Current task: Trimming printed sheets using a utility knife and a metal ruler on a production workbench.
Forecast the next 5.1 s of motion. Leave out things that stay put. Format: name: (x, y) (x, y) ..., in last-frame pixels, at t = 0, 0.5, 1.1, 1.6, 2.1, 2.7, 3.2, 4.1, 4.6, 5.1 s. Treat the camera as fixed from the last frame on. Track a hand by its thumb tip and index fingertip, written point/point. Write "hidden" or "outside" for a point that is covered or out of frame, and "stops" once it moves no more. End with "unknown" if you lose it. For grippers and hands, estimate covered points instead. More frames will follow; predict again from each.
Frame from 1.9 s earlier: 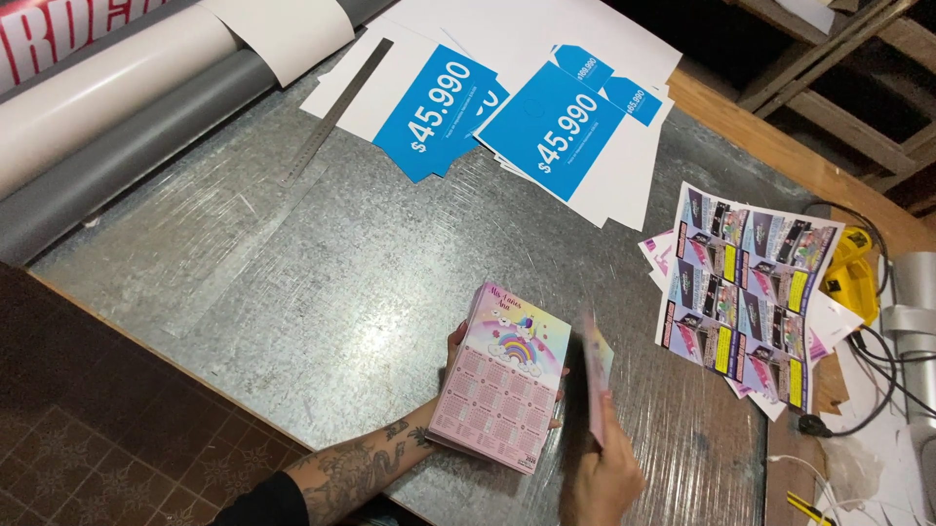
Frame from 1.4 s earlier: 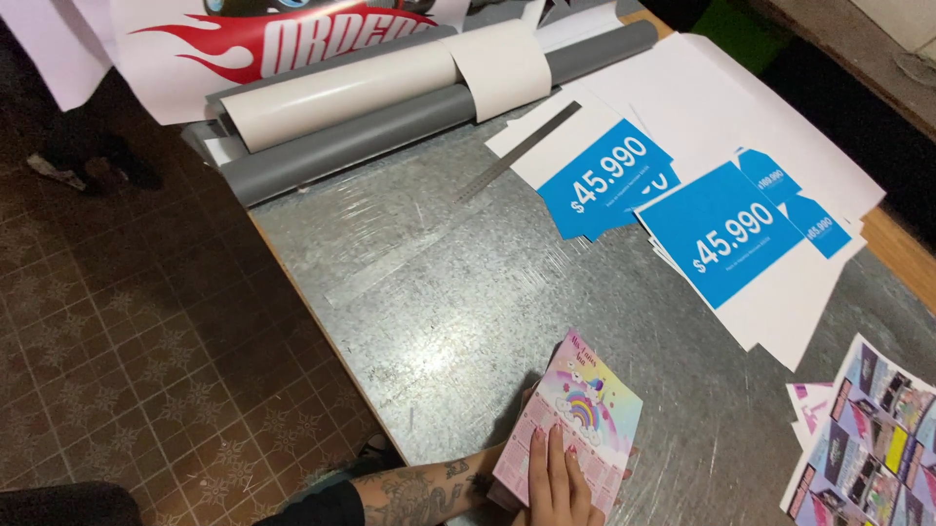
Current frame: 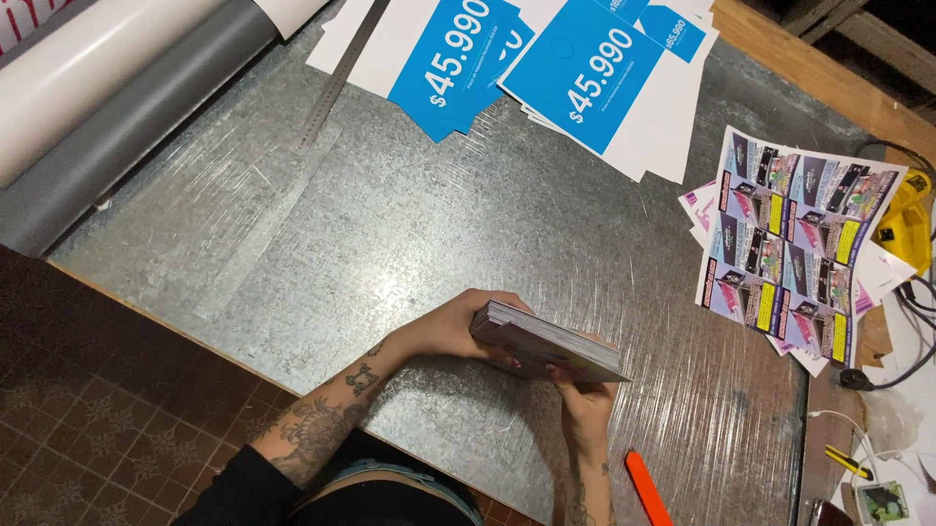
stack of pink unicorn calendar cards: (548, 345) (534, 365) (536, 343) (545, 359) (536, 350) (703, 464) (907, 399) (916, 412) (903, 403) (903, 403)
left hand: (515, 367)/(531, 327) (521, 384)/(514, 329) (494, 359)/(501, 324) (506, 357)/(517, 319) (506, 377)/(516, 326) (507, 351)/(492, 387) (540, 412)/(545, 421) (551, 425)/(550, 418) (517, 400)/(511, 435) (519, 385)/(524, 415)
right hand: (551, 373)/(579, 341) (583, 363)/(574, 349) (523, 372)/(546, 353) (534, 381)/(552, 367) (527, 389)/(542, 375) (691, 513)/(693, 489) (923, 407)/(904, 400) (927, 408)/(918, 402) outside outside

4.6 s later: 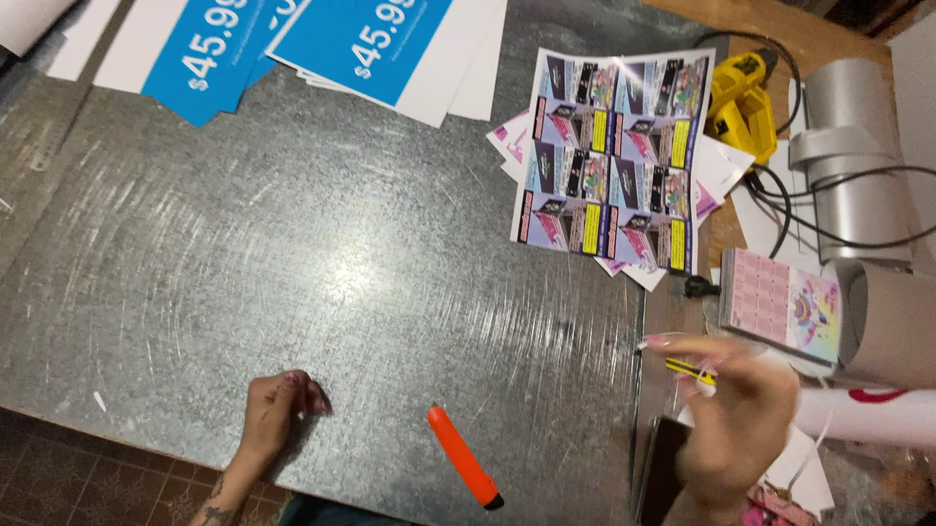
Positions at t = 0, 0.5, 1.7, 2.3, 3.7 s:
orange utility knife: (464, 456) (464, 456) (453, 444) (617, 408) hidden
printed sheet with three blue price tags: (388, 41) (388, 41) (388, 41) (388, 41) outside
left hand: (295, 375)/(308, 412) (294, 359)/(326, 389) (228, 297)/(238, 249) (227, 290)/(252, 276) (235, 304)/(262, 302)
right hand: (694, 393)/(680, 361) outside (400, 411)/(442, 374) (593, 408)/(626, 414) (452, 42)/(471, 28)

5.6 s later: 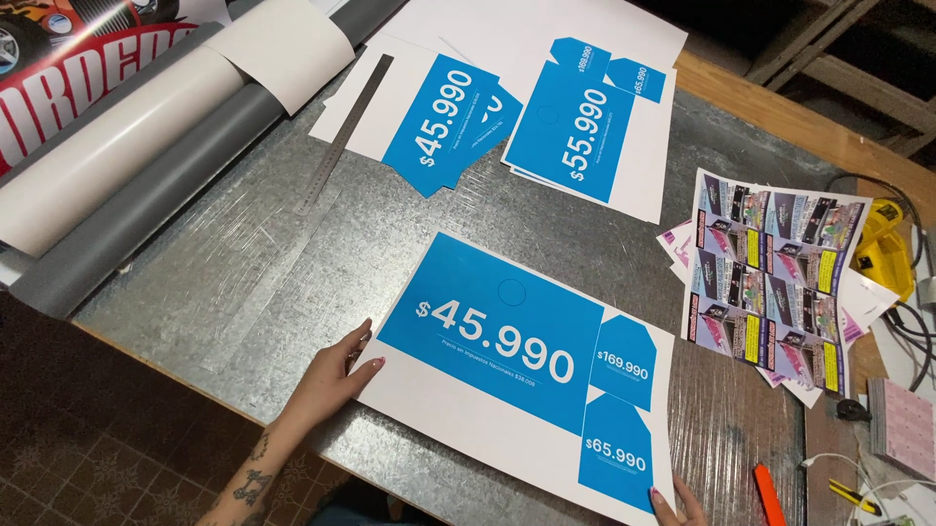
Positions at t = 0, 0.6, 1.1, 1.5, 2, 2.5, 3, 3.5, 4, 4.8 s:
orange utility knife: (769, 497) (769, 497) (769, 497) (769, 497) (769, 497) (769, 497) (786, 515) (781, 500) outside outside
printed sheet with three blue price tags: (515, 358) (502, 351) (513, 353) (504, 371) (496, 355) stops
plain metal straightedge strip: (275, 289) (275, 289) (273, 270) (256, 289) (254, 299) (524, 344) (544, 379) (537, 373) (540, 375) (553, 379)
left hand: (380, 363)/(371, 321) (265, 322)/(206, 303) (252, 315)/(223, 314) (214, 355)/(109, 343) (177, 370)/(184, 402) (505, 473)/(514, 479) (526, 470)/(526, 507) (531, 407)/(550, 320) (535, 407)/(556, 326) (540, 401)/(566, 320)
right hand: (653, 494)/(670, 479) (619, 487)/(650, 468) (648, 478)/(665, 450) (653, 486)/(667, 459) (632, 469)/(643, 446) (712, 512)/(741, 497) (775, 524)/(786, 504) (731, 492)/(735, 464) (591, 521)/outside outside/(517, 486)

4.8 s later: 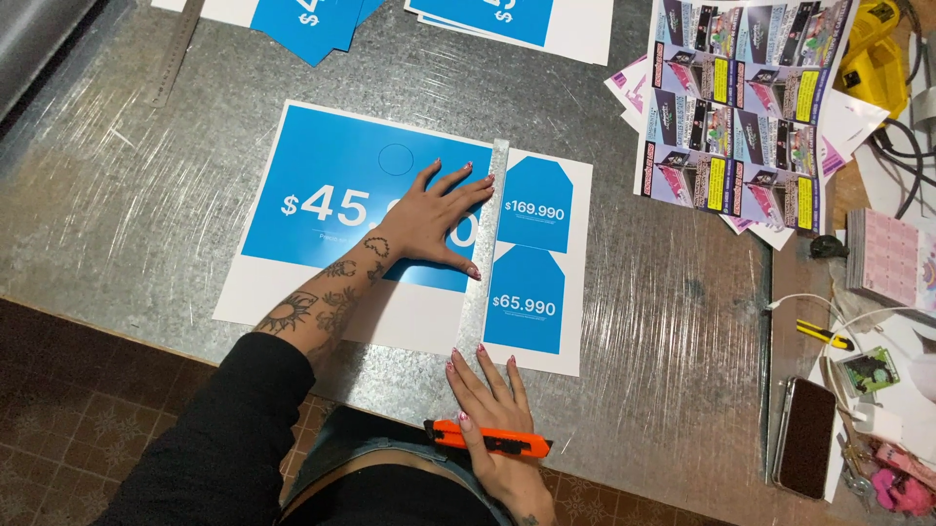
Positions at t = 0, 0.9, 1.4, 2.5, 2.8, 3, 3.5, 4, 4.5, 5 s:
orange utility knife: (490, 438) (489, 429) (487, 433) (492, 436) (494, 435) (494, 434) (488, 438) (553, 413) (544, 306) (516, 176)
left hand: (475, 279)/(496, 186) (475, 279)/(495, 187) (474, 287)/(495, 186) (473, 289)/(494, 187) (473, 288)/(496, 186) (474, 288)/(496, 186) (474, 296)/(498, 186) (472, 304)/(499, 191) (474, 309)/(500, 190) (481, 283)/(506, 195)
right hand: (461, 416)/(445, 365) (460, 414)/(446, 362) (460, 413)/(446, 363) (463, 412)/(447, 364) (464, 412)/(447, 364) (464, 411)/(449, 364) (464, 413)/(447, 364) (514, 391)/(499, 397) (536, 344)/(536, 325) (533, 200)/(542, 176)

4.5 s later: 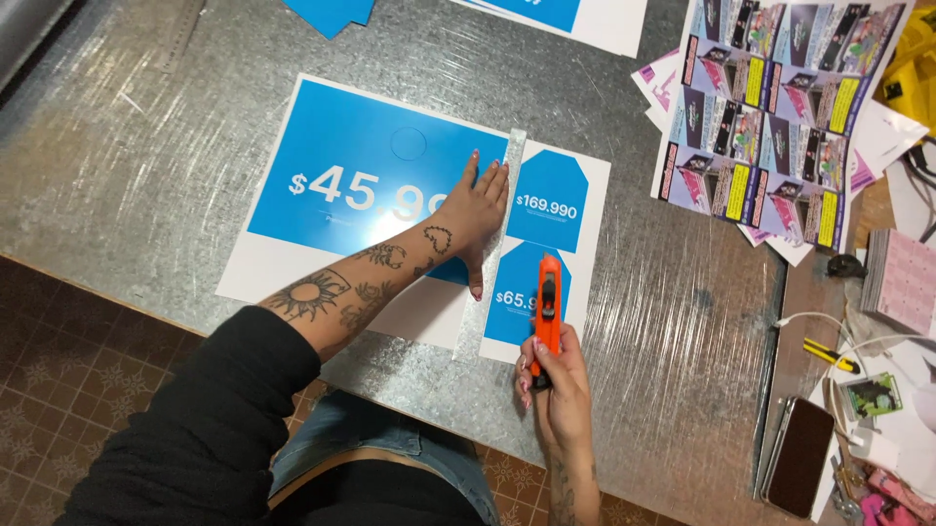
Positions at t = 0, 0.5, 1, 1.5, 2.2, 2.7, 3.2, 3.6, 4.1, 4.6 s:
orange utility knife: (547, 319) (547, 190) (541, 170) (540, 160) (533, 170) (526, 195) (514, 231) (505, 271) (497, 313) (491, 369)
left hand: (477, 301)/(512, 182) (485, 275)/(519, 187) (485, 235)/(511, 182) (492, 275)/(514, 181) (488, 286)/(514, 187) (494, 273)/(513, 186) (496, 245)/(511, 188) (490, 241)/(506, 192) (481, 297)/(516, 193) (477, 308)/(518, 198)
right hand: (536, 344)/(537, 325) (546, 196)/(557, 172) (537, 181)/(548, 156) (535, 172)/(546, 150) (530, 182)/(543, 158) (520, 211)/(533, 185) (514, 250)/(526, 222) (501, 297)/(513, 264) (494, 340)/(509, 302) (485, 399)/(501, 359)

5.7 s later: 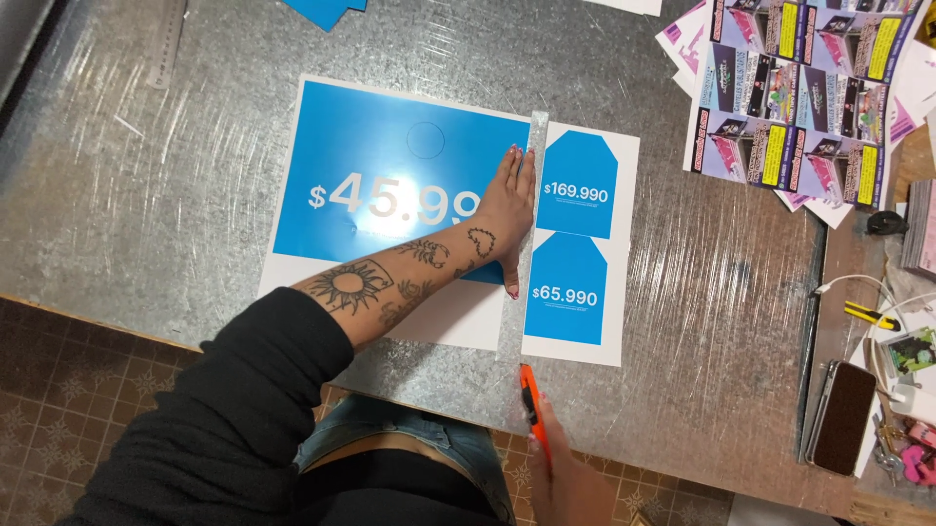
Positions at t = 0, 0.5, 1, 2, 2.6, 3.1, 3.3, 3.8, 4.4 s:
orange utility knife: (534, 411) (575, 179) (560, 145) (557, 158) (549, 204) (537, 267) (534, 292) (531, 367) (551, 418)
left hand: (506, 296)/(542, 171) (516, 232)/(534, 175) (512, 224)/(532, 173) (522, 216)/(534, 171) (525, 223)/(535, 173) (520, 230)/(532, 177) (514, 278)/(536, 179) stops
right hand: (533, 441)/(548, 396) (568, 198)/(583, 162) (558, 169)/(567, 137) (556, 175)/(564, 146) (548, 224)/(557, 193) (536, 288)/(546, 256) (538, 316)/(545, 274) (530, 398)/(542, 350) (555, 436)/(564, 400)

